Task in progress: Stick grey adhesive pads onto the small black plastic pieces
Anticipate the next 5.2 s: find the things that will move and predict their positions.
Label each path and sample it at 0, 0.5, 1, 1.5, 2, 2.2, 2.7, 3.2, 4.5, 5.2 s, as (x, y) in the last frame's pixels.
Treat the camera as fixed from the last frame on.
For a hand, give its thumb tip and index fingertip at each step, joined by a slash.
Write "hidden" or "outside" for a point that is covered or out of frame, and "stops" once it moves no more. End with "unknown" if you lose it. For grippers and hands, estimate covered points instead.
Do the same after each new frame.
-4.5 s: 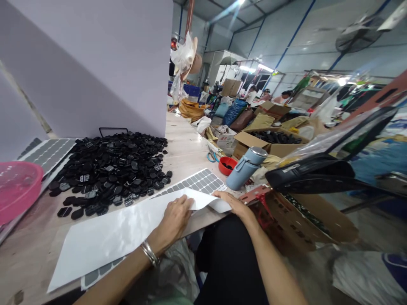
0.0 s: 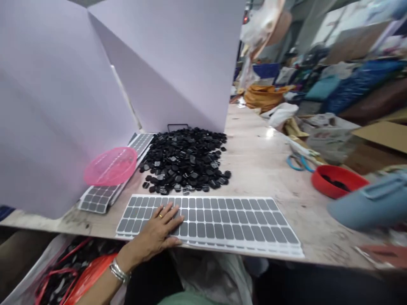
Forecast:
sheet of grey adhesive pads: (202, 220) (181, 217) (165, 216) (173, 214) stops
left hand: (177, 239)/(184, 217) (165, 219)/(165, 214) (212, 225)/(215, 214) (247, 263)/(257, 242) (251, 256)/(257, 232) (252, 252)/(257, 229) (249, 236)/(251, 220) (250, 236)/(251, 220) (249, 230)/(249, 212) (250, 229)/(247, 213)

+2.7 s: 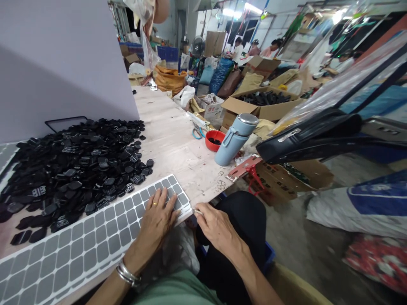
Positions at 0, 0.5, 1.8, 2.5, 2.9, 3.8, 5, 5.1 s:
right hand: (200, 213)/(194, 211) (195, 230)/(187, 209) (194, 232)/(188, 209) (193, 229)/(190, 203) (193, 231)/(188, 205) (194, 238)/(189, 210) (193, 229)/(188, 204) (193, 229)/(188, 204)

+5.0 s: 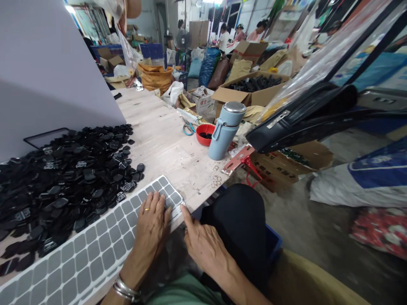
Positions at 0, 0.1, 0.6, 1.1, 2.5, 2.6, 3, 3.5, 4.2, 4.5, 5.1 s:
grey adhesive pad: hidden hidden hidden (165, 190) (165, 190) (165, 190) (165, 190) (165, 190) (165, 190) (165, 190) (153, 188)
left hand: (168, 209)/(164, 197) (167, 209)/(164, 197) (168, 209)/(165, 196) (178, 226)/(170, 204) (182, 216)/(179, 198) stops
right hand: (191, 232)/(183, 207) (192, 232)/(183, 207) (192, 232)/(183, 207) (196, 232)/(186, 211) (179, 183)/(179, 185) (178, 184)/(177, 185) (178, 184)/(177, 186) (177, 184)/(176, 186) (176, 185)/(175, 187) (173, 184)/(174, 186) (160, 184)/(166, 188)

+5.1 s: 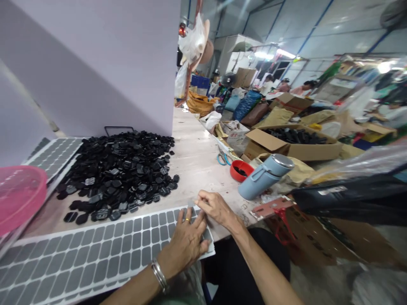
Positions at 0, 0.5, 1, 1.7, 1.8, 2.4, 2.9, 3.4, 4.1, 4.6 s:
grey adhesive pad: (191, 202) (197, 223) (181, 229) (171, 256) (180, 232) (174, 233) (174, 233) (174, 233) (175, 232) hidden
left hand: (211, 241)/(211, 219) (122, 213)/(126, 214) (117, 206)/(122, 208) (178, 243)/(178, 226) (179, 239)/(179, 225) (179, 243)/(180, 227) (180, 242)/(180, 226) (180, 242)/(180, 227) (177, 226)/(178, 226) (195, 230)/(199, 236)
right hand: (200, 201)/(203, 207) (204, 221)/(203, 224) (187, 229)/(183, 223) (182, 247)/(174, 235) (187, 237)/(180, 228) (187, 236)/(178, 228) (186, 235)/(178, 229) (186, 235)/(177, 229) (190, 233)/(182, 230) (202, 207)/(201, 209)

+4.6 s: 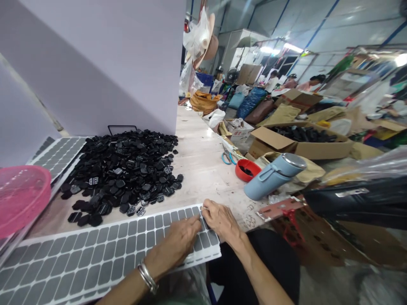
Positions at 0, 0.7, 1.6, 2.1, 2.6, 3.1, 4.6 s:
grey adhesive pad: (196, 210) (193, 202) (168, 239) (176, 248) (185, 227) (177, 229) (176, 222)
small black plastic piece: hidden hidden (149, 201) (173, 234) (176, 230) (177, 231) (176, 224)
left hand: (199, 232)/(203, 238) (195, 232)/(202, 235) (153, 207)/(153, 204) (179, 239)/(177, 224) (182, 236)/(177, 222) (182, 238)/(177, 222) (181, 223)/(182, 221)
right hand: (205, 207)/(204, 209) (197, 200)/(202, 207) (175, 236)/(170, 220) (178, 255)/(170, 227) (193, 228)/(188, 217) (189, 233)/(181, 225) (205, 211)/(202, 212)

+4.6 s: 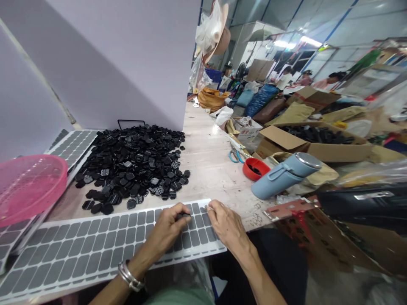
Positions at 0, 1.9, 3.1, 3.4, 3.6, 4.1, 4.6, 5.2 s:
grey adhesive pad: (196, 208) (191, 227) (178, 258) (179, 257) (182, 245) (181, 232) stops
right hand: (212, 208)/(209, 208) (198, 227)/(197, 228) (185, 254)/(176, 236) (186, 253)/(177, 233) (192, 243)/(185, 229) (195, 235)/(186, 229) stops

